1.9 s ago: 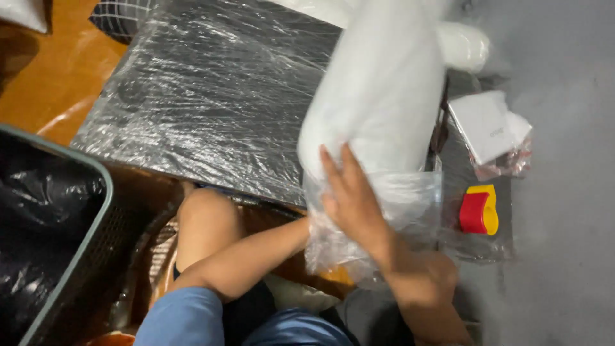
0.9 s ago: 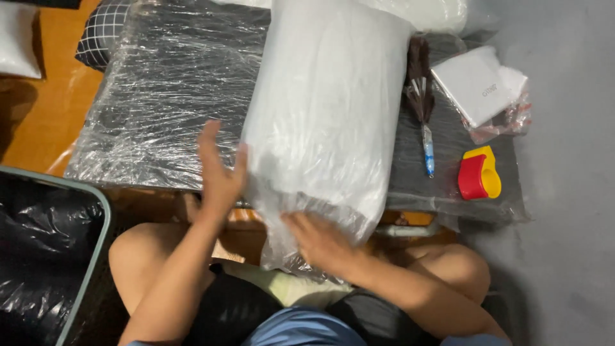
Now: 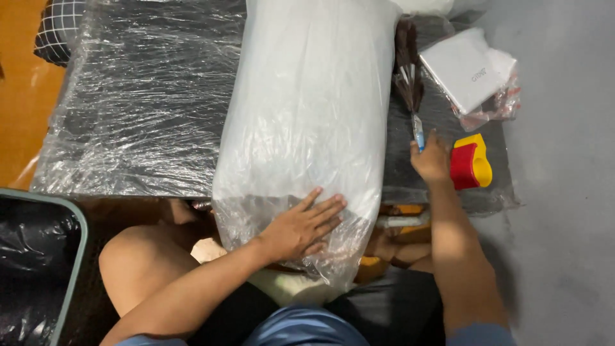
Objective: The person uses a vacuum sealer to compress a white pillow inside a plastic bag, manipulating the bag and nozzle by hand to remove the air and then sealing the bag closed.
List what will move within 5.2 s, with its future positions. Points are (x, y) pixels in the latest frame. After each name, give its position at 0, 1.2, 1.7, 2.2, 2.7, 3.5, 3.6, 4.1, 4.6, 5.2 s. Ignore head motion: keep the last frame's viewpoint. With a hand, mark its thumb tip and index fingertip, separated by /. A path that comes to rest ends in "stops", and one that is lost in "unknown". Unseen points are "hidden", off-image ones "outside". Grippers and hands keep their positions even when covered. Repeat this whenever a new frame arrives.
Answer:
white pillow in clear plastic bag: (307, 125) (242, 105) (242, 105) (242, 105) (242, 105) (268, 112) (259, 115) (253, 119) (256, 114) (269, 113)
feather duster with blue handle: (409, 82) (344, 93) (318, 101) (205, 123) (192, 137) (212, 119) (266, 47) (401, 3) (199, 130) (415, 104)
left hand: (326, 246)/(341, 220) (189, 162)/(201, 149) (137, 137)/(128, 126) (101, 124)/(95, 108) (139, 126)/(138, 125) (296, 223)/(279, 222) (297, 223)/(276, 228) (298, 232)/(260, 239) (68, 105)/(101, 116) (183, 105)/(137, 100)
right hand: (413, 143)/(434, 132) (362, 183)/(368, 172) (333, 194)/(342, 157) (260, 204)/(254, 169) (275, 180)/(265, 151) (304, 137)/(299, 119) (345, 88)/(341, 65) (417, 66)/(426, 51) (299, 206)/(292, 178) (406, 162)/(419, 151)

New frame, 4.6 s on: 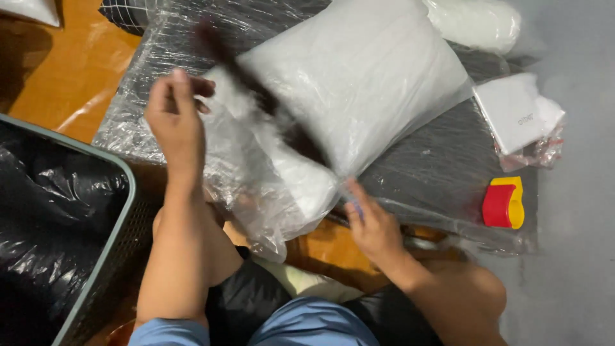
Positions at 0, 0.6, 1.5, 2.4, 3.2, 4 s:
white pillow in clear plastic bag: (327, 111) (324, 111) (351, 122) (347, 125) (344, 121) (370, 108)
feather duster with blue handle: (274, 115) (468, 130) (457, 135) (458, 129) (357, 136) (467, 135)
left hand: (177, 71)/(197, 86) (253, 89)/(208, 75) (306, 118)/(274, 119) (332, 215)/(331, 193) (237, 61)/(240, 69) (327, 119)/(295, 115)
right hand: (347, 207)/(347, 179) (446, 185)/(461, 177) (384, 169)/(432, 144) (440, 198)/(452, 197) (408, 219)/(404, 207) (389, 177)/(405, 171)

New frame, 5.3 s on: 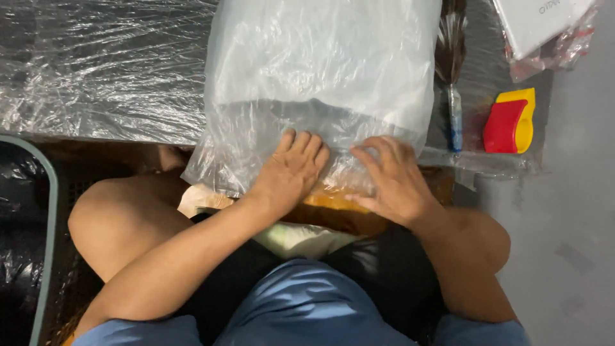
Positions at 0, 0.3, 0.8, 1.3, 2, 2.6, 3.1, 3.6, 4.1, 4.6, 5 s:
white pillow in clear plastic bag: (322, 77) (318, 83) (327, 82) (324, 79) (326, 75) (330, 72) (320, 62) (320, 54) (316, 56) (326, 58) (329, 52)
feather duster with blue handle: (451, 58) (451, 58) (451, 58) (451, 58) (451, 58) (451, 58) (476, 21) (284, 169) (343, 71) (508, 37) (554, 6)
left hand: (315, 177)/(316, 152) (356, 208)/(331, 200) (323, 136)/(329, 111) (318, 136)/(322, 125) (337, 142)/(352, 113) (335, 170)/(333, 171) (307, 164)/(307, 167) (293, 162)/(290, 165) (298, 176)/(291, 172) (274, 135)/(279, 118) (348, 158)/(341, 135)
right hand: (350, 198)/(352, 149) (409, 155)/(404, 140) (377, 161)/(401, 133) (395, 171)/(388, 148) (431, 166)/(430, 138) (432, 117)/(459, 105) (462, 101)/(467, 99) (374, 157)/(362, 138) (396, 138)/(403, 115) (432, 123)/(446, 100) (437, 86)/(434, 91)

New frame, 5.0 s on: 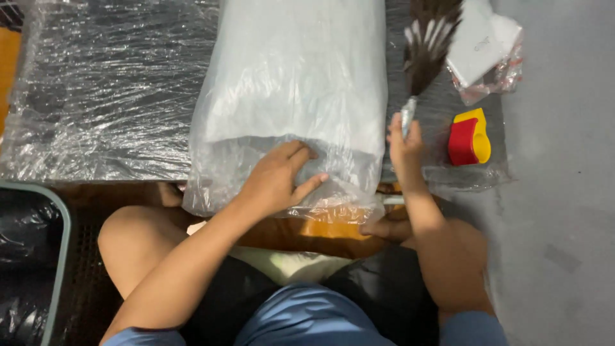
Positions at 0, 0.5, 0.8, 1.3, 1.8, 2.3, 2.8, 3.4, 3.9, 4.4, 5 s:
white pillow in clear plastic bag: (296, 96) (259, 90) (241, 81) (204, 59) (231, 62) (246, 97) (255, 94) (296, 120) (296, 104) (274, 111) (260, 114)
feather duster with blue handle: (428, 48) (321, 58) (325, 63) (409, 54) (460, 56) (358, 49) (351, 48) (259, 72) outside (441, 36) (238, 164)
left hand: (323, 179)/(315, 161) (324, 186)/(277, 129) (270, 149)/(264, 109) (148, 109)/(139, 86) (185, 148)/(180, 104) (251, 176)/(223, 174) (152, 77)/(138, 111) (246, 119)/(213, 100) (251, 130)/(223, 116) (204, 115)/(171, 124) (72, 90)/(90, 108)
right hand: (396, 117)/(396, 122) (324, 159)/(332, 155) (334, 152)/(342, 153) (399, 116)/(400, 118) (438, 109)/(431, 126) (343, 139)/(363, 137) (348, 129)/(352, 134) (376, 141)/(378, 115) (496, 43)/(498, 27) (453, 93)/(458, 87) (330, 227)/(321, 201)

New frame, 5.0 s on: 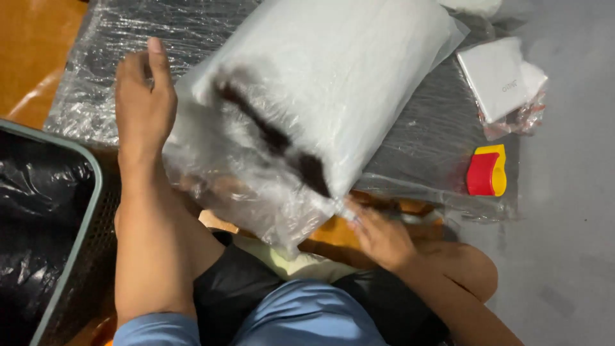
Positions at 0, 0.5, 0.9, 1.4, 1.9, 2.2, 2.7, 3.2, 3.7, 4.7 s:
white pillow in clear plastic bag: (312, 106) (311, 101) (334, 104) (334, 75) (334, 103) (334, 103) (336, 109) (337, 131) (340, 124) (329, 116)
feather duster with blue handle: (283, 149) (450, 95) (452, 118) stops
vacuum hose with grey nozzle: (415, 219) (415, 219) (415, 219) (415, 219) (415, 219) (415, 219) (415, 219) (403, 231) (425, 231) (337, 247)
left hand: (156, 49)/(159, 71) (230, 81)/(196, 87) (276, 140)/(244, 123) (282, 105)/(260, 104) (276, 139)/(258, 127) (274, 151)/(259, 131) (267, 166)/(253, 130) (253, 132)/(255, 141) (239, 125)/(246, 138) (278, 161)/(254, 144)
right hand: (352, 227)/(349, 200) (442, 156)/(456, 146) (357, 194)/(372, 177) (374, 138)/(382, 139) (392, 148)/(387, 147) (399, 150)/(392, 149) (426, 171)/(419, 166) (403, 223)/(420, 219) (418, 219)/(435, 220) (331, 240)/(336, 215)

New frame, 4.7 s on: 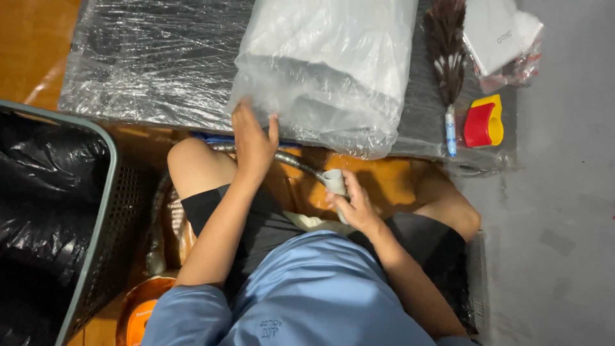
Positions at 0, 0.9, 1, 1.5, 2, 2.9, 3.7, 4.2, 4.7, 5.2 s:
white pillow in clear plastic bag: (325, 62) (349, 59) (348, 57) (349, 59) (350, 55) (352, 53) (346, 57) stops
vacuum hose with grey nozzle: (338, 192) (323, 166) (318, 162) (314, 147) (309, 147) (313, 140) (309, 156) stops
left hand: (277, 117)/(252, 99) (287, 143)/(285, 129) (279, 137)/(266, 120) (284, 123)/(272, 110) (285, 119)/(279, 113) (299, 132)/(296, 130) (305, 131)/(302, 137) (312, 126)/(300, 125) (308, 130)/(302, 130) (307, 138)/(301, 132)
right hand: (332, 194)/(336, 172) (318, 160)/(312, 132) (309, 159)/(302, 131) (303, 130)/(299, 117) (304, 124)/(305, 108) (312, 107)/(322, 106) (315, 127)/(327, 129) (327, 124)/(331, 127) (314, 114)/(321, 113) (316, 110)/(319, 107)

